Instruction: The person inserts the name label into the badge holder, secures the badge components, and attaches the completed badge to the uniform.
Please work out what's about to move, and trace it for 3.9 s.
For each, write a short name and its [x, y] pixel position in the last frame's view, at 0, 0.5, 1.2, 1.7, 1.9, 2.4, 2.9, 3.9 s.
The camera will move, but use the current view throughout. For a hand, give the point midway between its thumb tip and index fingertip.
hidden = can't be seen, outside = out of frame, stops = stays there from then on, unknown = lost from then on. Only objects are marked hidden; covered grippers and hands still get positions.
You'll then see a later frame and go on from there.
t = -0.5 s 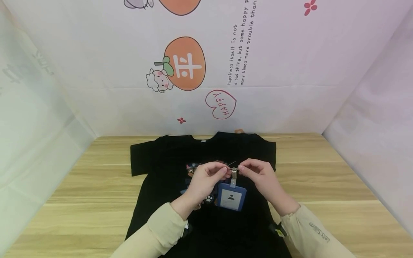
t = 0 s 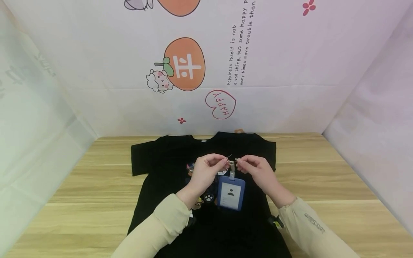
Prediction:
right hand: [242, 163] [249, 153] [245, 158] [244, 162] stops

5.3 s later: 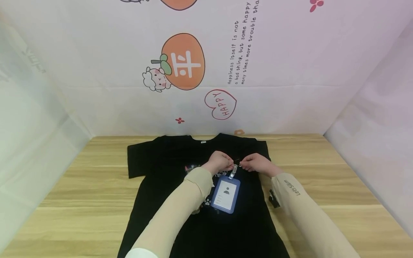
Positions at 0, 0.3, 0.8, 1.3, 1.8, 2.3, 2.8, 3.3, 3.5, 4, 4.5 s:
blue ID badge holder with metal clip: [226, 194] [226, 194] [227, 194] [230, 194] [241, 193] [244, 192] [248, 193] [250, 193] stops
left hand: [237, 163] [236, 162] [238, 160] [237, 162] [239, 161] [239, 162] [239, 163] [239, 163] [239, 163] [236, 160] [221, 154]

